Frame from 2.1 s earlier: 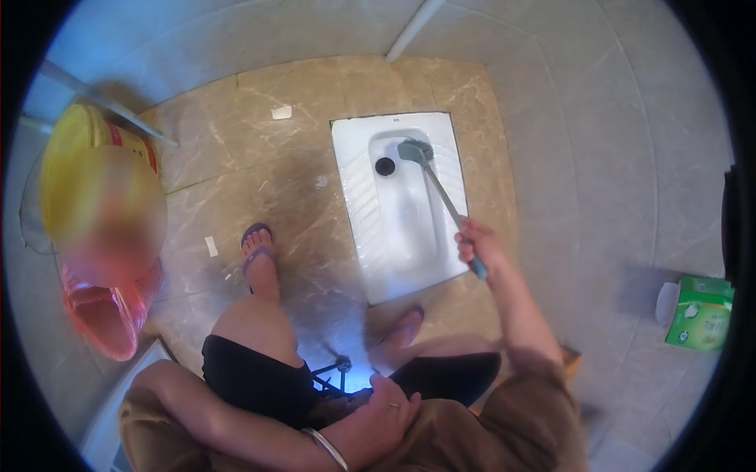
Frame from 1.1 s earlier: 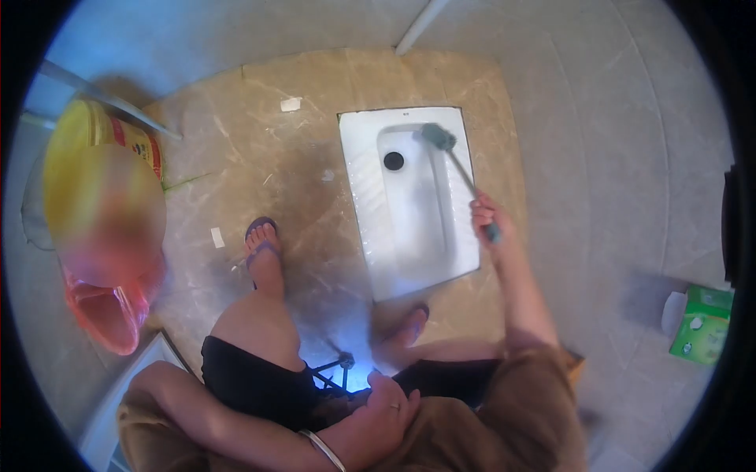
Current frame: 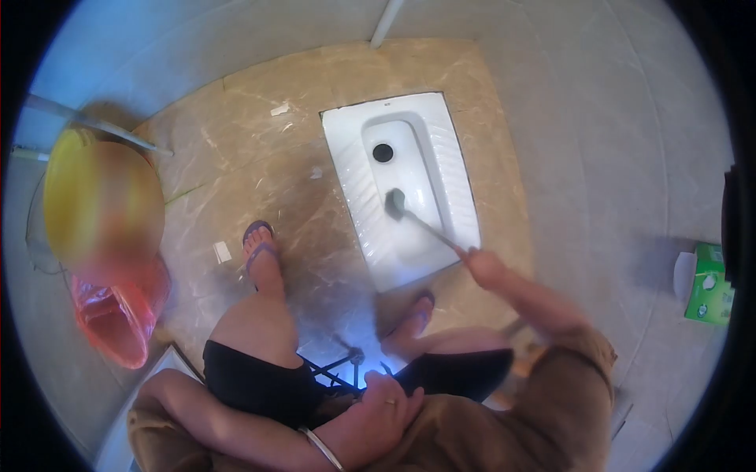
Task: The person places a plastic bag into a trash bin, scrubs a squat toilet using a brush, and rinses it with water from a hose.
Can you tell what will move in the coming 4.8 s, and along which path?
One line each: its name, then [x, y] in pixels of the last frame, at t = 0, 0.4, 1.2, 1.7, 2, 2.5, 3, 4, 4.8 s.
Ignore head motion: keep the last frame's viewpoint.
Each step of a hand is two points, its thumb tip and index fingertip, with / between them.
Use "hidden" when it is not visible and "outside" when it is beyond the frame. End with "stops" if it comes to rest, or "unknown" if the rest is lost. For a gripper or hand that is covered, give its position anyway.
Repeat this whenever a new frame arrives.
gray-green toilet brush: [431, 231] [400, 163] [402, 175] [399, 163] [409, 151] [418, 208] [406, 178] [427, 257] [408, 202]
left hand: [405, 421]/[425, 393] [409, 416]/[425, 388] [405, 400]/[419, 369] [400, 398]/[416, 368] [388, 393]/[403, 362] [402, 399]/[417, 368] [403, 405]/[418, 376] [387, 436]/[403, 407] [387, 408]/[400, 382]
right hand: [470, 260]/[457, 245] [411, 194]/[408, 192] [421, 203]/[420, 186] [410, 173]/[409, 174] [425, 149]/[431, 150] [448, 246]/[443, 227] [425, 205]/[424, 192] [460, 298]/[455, 280] [435, 242]/[430, 223]

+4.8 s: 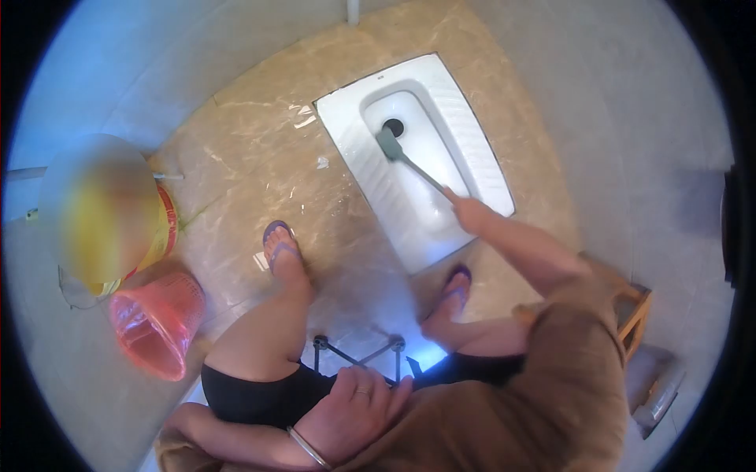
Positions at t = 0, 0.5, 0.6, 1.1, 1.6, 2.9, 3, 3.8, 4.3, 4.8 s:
gray-green toilet brush: [421, 173] [408, 159] [419, 153] [454, 212] [495, 231] [444, 263] [445, 274] [495, 278] [498, 277] [517, 253]
left hand: [387, 409]/[403, 379] [400, 414]/[414, 382] [400, 415]/[417, 383] [399, 430]/[422, 401] [405, 451]/[426, 425] [388, 457]/[415, 433] [386, 455]/[414, 431] [399, 453]/[426, 431] [402, 450]/[427, 428] [393, 443]/[417, 419]
right hand: [457, 211]/[448, 191] [441, 194]/[436, 177] [450, 182]/[447, 170] [491, 241]/[479, 223] [530, 250]/[518, 238] [511, 328]/[508, 307] [510, 335]/[508, 314] [513, 348]/[513, 328] [513, 342]/[514, 322] [541, 305]/[540, 289]

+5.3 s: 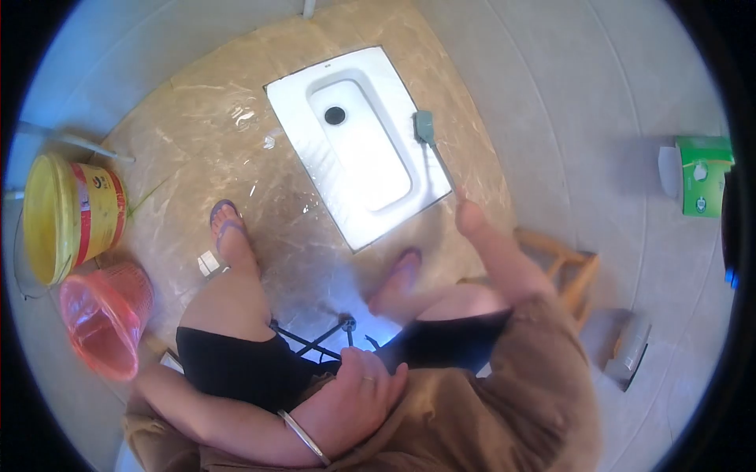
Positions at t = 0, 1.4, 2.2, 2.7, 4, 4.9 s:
gray-green toilet brush: [443, 166] [430, 160] [374, 219] [364, 197] [459, 250] [483, 295]
left hand: [374, 394]/[395, 366] [359, 390]/[375, 356] [363, 396]/[384, 366] [355, 391]/[378, 362] [342, 379]/[352, 361] [382, 341]/[387, 322]
right hand: [467, 207]/[463, 191] [477, 187]/[462, 174] [431, 256]/[421, 239] [427, 238]/[411, 222] [431, 309]/[426, 294] [518, 310]/[514, 295]

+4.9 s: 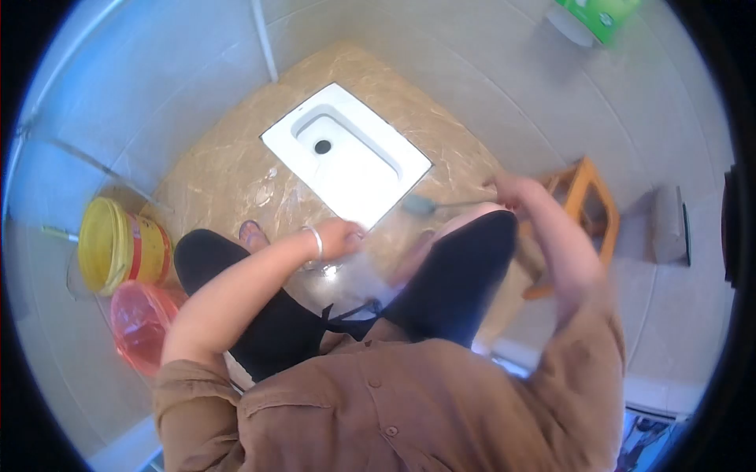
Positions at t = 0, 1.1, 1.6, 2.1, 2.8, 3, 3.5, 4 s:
gray-green toilet brush: [456, 205] [343, 229] [391, 185] [392, 169] [382, 148] [331, 97] [315, 83] [230, 156]
left hand: [357, 246]/[362, 236] [313, 252]/[306, 248] [352, 205]/[353, 198] [350, 178]/[350, 172] [336, 152]/[340, 147] [307, 118]/[304, 116] [297, 101]/[296, 97] [197, 182]/[198, 174]
right hand: [496, 205]/[488, 197] [338, 311]/[347, 303] [354, 275]/[358, 263] [364, 261]/[349, 244] [358, 244]/[340, 226] [362, 245]/[345, 228] [358, 242]/[337, 223] [334, 231]/[319, 212]

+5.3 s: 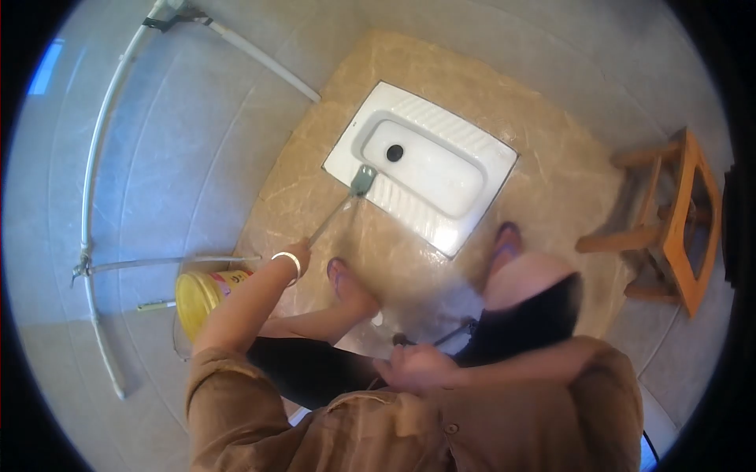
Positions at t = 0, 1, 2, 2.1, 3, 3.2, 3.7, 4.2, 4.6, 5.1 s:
gray-green toilet brush: [334, 212] [352, 248] [386, 239] [388, 242] [395, 269] [395, 268] [410, 271] [408, 275] [429, 231] [361, 182]
left hand: [305, 253]/[304, 245] [320, 278]/[317, 270] [346, 282]/[343, 272] [346, 289]/[343, 278] [347, 304]/[349, 281] [346, 302]/[348, 281] [363, 313]/[365, 291] [361, 302]/[360, 288] [393, 258]/[389, 254] [336, 207]/[334, 204]
right hand: [395, 373]/[381, 359] [389, 379]/[396, 368] [387, 379]/[408, 377] [388, 380]/[408, 378] [386, 379]/[404, 380] [387, 380]/[404, 380] [385, 378]/[405, 378] [392, 378]/[414, 372] [397, 380]/[402, 368] [403, 375]/[408, 361]

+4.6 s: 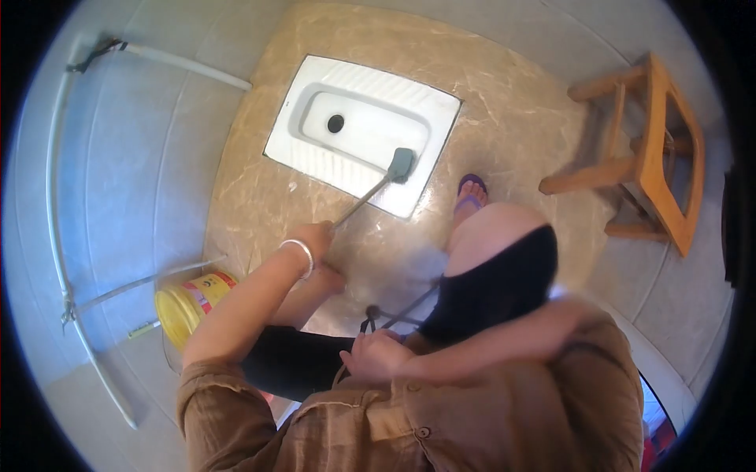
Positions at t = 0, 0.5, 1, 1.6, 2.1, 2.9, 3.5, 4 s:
gray-green toilet brush: [365, 198] [290, 162] [328, 238] [328, 227] [318, 240] [311, 220] [298, 243] [290, 230]
left hand: [331, 234]/[329, 230] [269, 193]/[268, 190] [287, 276]/[287, 264] [299, 279]/[296, 269] [292, 286]/[290, 278] [300, 275]/[295, 273] [282, 279]/[280, 276] [271, 266]/[268, 264]
right hand: [354, 361]/[358, 348] [356, 356]/[361, 340] [353, 364]/[365, 354] [374, 353]/[376, 345] [371, 353]/[374, 344] [374, 358]/[375, 349] [359, 355]/[377, 350] [355, 354]/[378, 350]

